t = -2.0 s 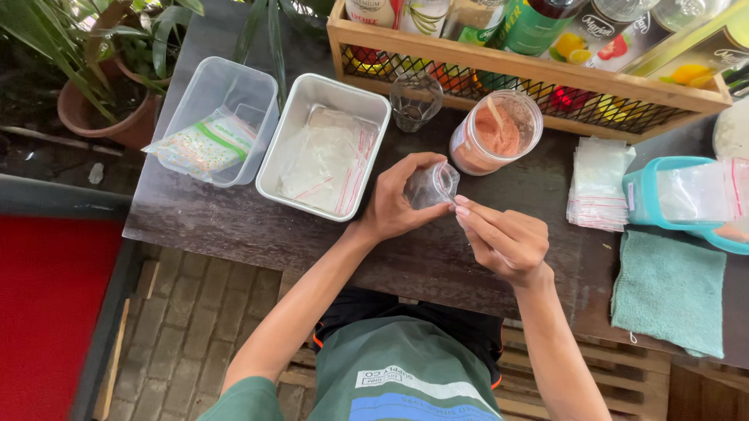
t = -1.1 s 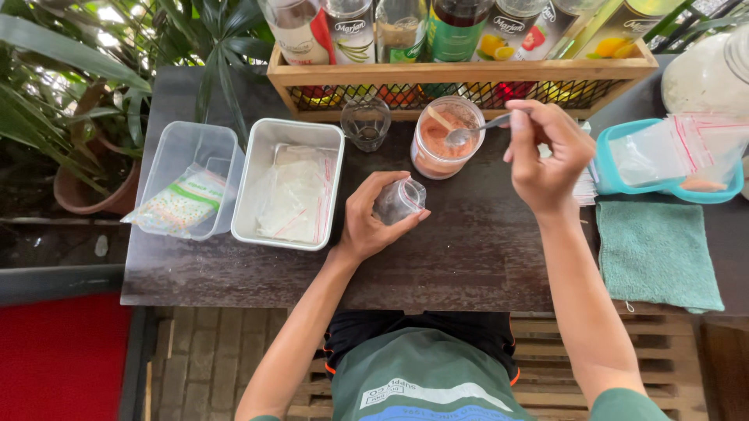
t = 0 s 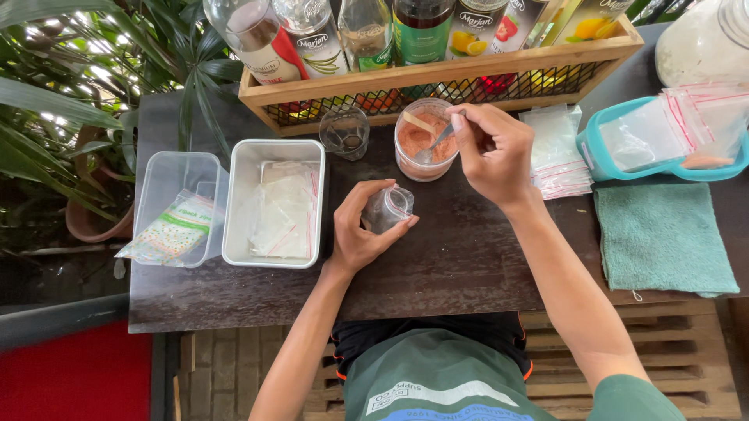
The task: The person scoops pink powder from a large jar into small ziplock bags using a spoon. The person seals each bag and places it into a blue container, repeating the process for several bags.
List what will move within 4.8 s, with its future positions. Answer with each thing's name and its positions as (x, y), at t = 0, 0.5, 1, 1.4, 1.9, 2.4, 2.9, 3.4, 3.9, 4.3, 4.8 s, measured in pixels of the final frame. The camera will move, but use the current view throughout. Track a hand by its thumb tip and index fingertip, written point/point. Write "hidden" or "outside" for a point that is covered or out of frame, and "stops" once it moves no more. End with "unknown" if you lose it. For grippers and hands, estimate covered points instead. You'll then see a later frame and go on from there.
small clear ziplock bag: (389, 208) (385, 208) (377, 209) (371, 209) (370, 208) (369, 204) (370, 208) (381, 210) stops
metal spoon: (441, 138) (464, 125) (435, 158) (415, 174) (394, 202) (377, 212) (406, 187) (448, 133) (449, 134) (436, 140) (436, 147)
left hand: (414, 217)/(393, 183) (411, 217)/(387, 183) (406, 217)/(375, 184) (400, 215)/(369, 183) (397, 213)/(368, 182) (395, 209)/(367, 177) (396, 210)/(369, 179) (409, 216)/(381, 184) stops
right hand: (458, 114)/(448, 112) (504, 102)/(494, 97) (474, 136)/(469, 131) (450, 160)/(446, 154) (410, 196)/(405, 199) (394, 221)/(386, 224) (431, 183)/(425, 180) (491, 128)/(488, 118) (475, 127)/(469, 124) (452, 137)/(444, 140) (448, 142)/(441, 144)

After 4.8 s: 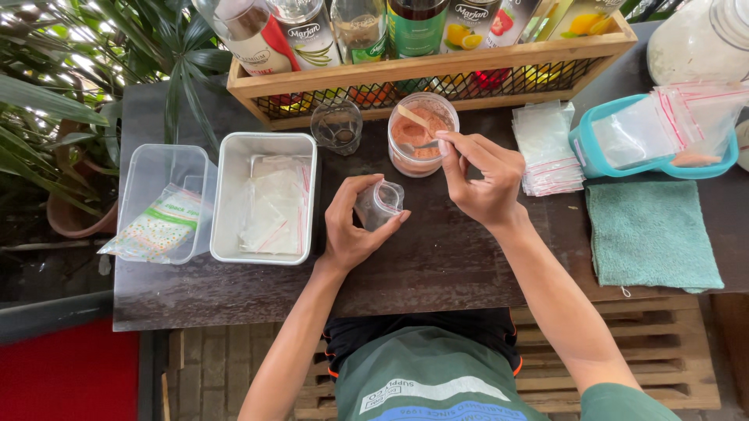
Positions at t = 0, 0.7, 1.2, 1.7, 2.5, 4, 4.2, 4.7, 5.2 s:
small clear ziplock bag: (379, 203) (379, 205) (371, 204) (365, 203) (363, 201) (371, 193) (370, 196) (384, 202) (384, 203)
metal spoon: (431, 143) (452, 127) (451, 132) (420, 162) (389, 188) (411, 166) (431, 143) (443, 134) (437, 142)
left hand: (407, 211)/(380, 179) (405, 213)/(377, 181) (400, 212)/(370, 179) (393, 209)/(365, 178) (393, 205)/(362, 173) (398, 203)/(365, 169) (400, 201)/(368, 169) (409, 212)/(389, 174) (408, 214)/(388, 174)
right hand: (444, 137)/(436, 139) (491, 116)/(483, 108) (496, 118)/(491, 111) (458, 148)/(455, 141) (403, 184)/(403, 188) (428, 165)/(427, 162) (475, 137)/(470, 125) (466, 123)/(458, 115) (452, 129)/(443, 125)

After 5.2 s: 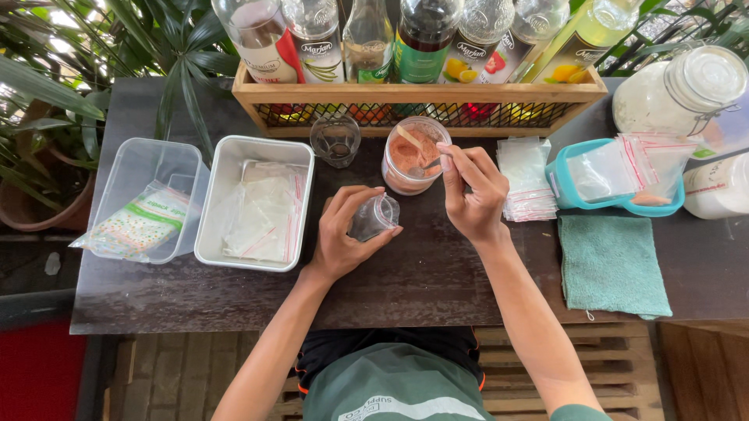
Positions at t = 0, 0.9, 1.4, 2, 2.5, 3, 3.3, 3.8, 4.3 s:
small clear ziplock bag: (376, 216) (374, 216) (370, 213) (368, 212) (362, 212) (360, 213) (358, 212) stops
metal spoon: (432, 163) (445, 152) (443, 147) (427, 164) (413, 175) (397, 190) (391, 198) (373, 214) (377, 212)
left hand: (398, 229)/(382, 189) (396, 227)/(379, 187) (394, 224)/(374, 188) (393, 221)/(369, 188) (389, 220)/(364, 187) (386, 220)/(360, 185) (385, 219)/(358, 186) stops
right hand: (447, 152)/(439, 148) (479, 141)/(474, 129) (485, 137)/(483, 129) (467, 153)/(464, 144) (451, 165)/(449, 156) (423, 187)/(425, 180) (411, 197)/(412, 195) (392, 221)/(386, 223) (397, 224)/(392, 221)

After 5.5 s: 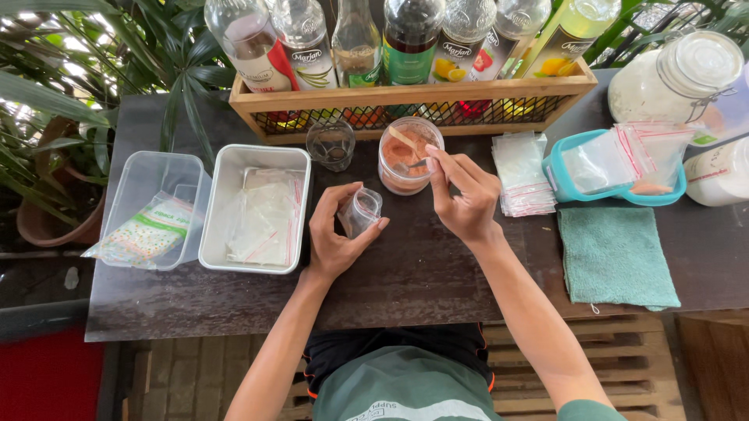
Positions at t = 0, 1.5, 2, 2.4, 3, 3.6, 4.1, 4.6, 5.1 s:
metal spoon: (417, 163) (428, 151) (401, 175) (390, 183) (373, 205) (373, 203) (424, 157) (421, 159) (418, 162)
right hand: (432, 155)/(425, 149) (471, 140)/(467, 131) (439, 166)/(438, 155) (425, 179)/(424, 170) (390, 208)/(387, 209) (389, 201)/(387, 204) (464, 150)/(459, 141) (446, 148)/(440, 145) (434, 152)/(426, 146)

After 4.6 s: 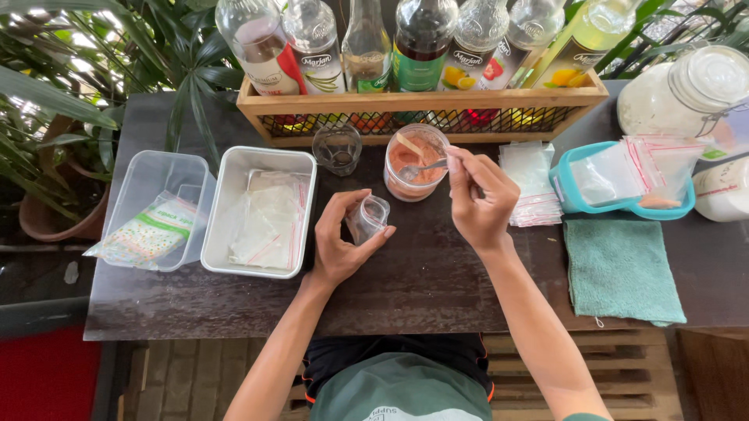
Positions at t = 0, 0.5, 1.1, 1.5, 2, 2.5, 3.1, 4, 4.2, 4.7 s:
metal spoon: (428, 167) (425, 170) (427, 171) (440, 157) (438, 155) (416, 176) (402, 188) (391, 204) (390, 207) (380, 212)
right hand: (453, 157)/(448, 153) (441, 161)/(434, 154) (450, 156)/(445, 150) (481, 142)/(476, 135) (480, 146)/(476, 137) (458, 165)/(453, 156) (439, 179)/(437, 172) (418, 200)/(416, 199) (414, 205)/(412, 204) (400, 214)/(396, 217)

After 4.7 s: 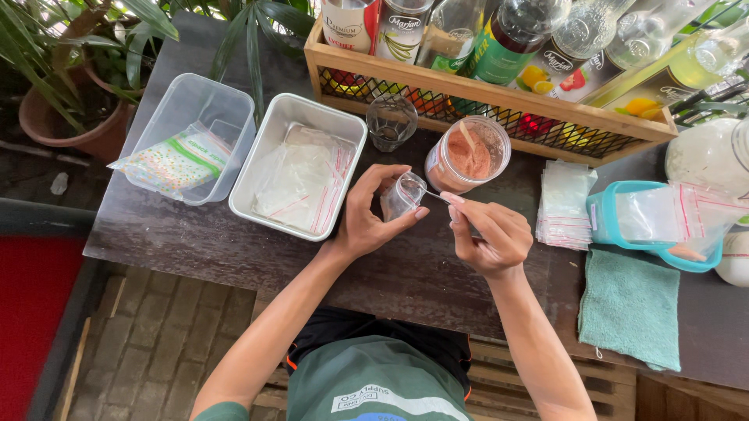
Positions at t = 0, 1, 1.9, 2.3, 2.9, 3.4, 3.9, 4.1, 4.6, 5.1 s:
small clear ziplock bag: (403, 196) (411, 200) (422, 207) (418, 207) (417, 206) (414, 201) (409, 198) stops
metal spoon: (434, 195) (511, 155) (494, 162) (489, 165) (483, 167) (508, 152) (489, 167) (472, 176) (460, 185) (456, 188)
left hand: (426, 210)/(408, 168) (432, 216)/(419, 175) (434, 214)/(436, 191) (435, 216)/(432, 184) (431, 216)/(429, 181) (431, 214)/(417, 169) (430, 212)/(413, 172) stops
right hand: (454, 203)/(450, 205) (562, 164)/(559, 154) (523, 160)/(520, 156) (512, 161)/(509, 155) (509, 164)/(505, 159) (559, 152)/(554, 143) (534, 163)/(531, 154) (514, 172)/(513, 164) (486, 182)/(489, 177) (481, 186)/(483, 184)

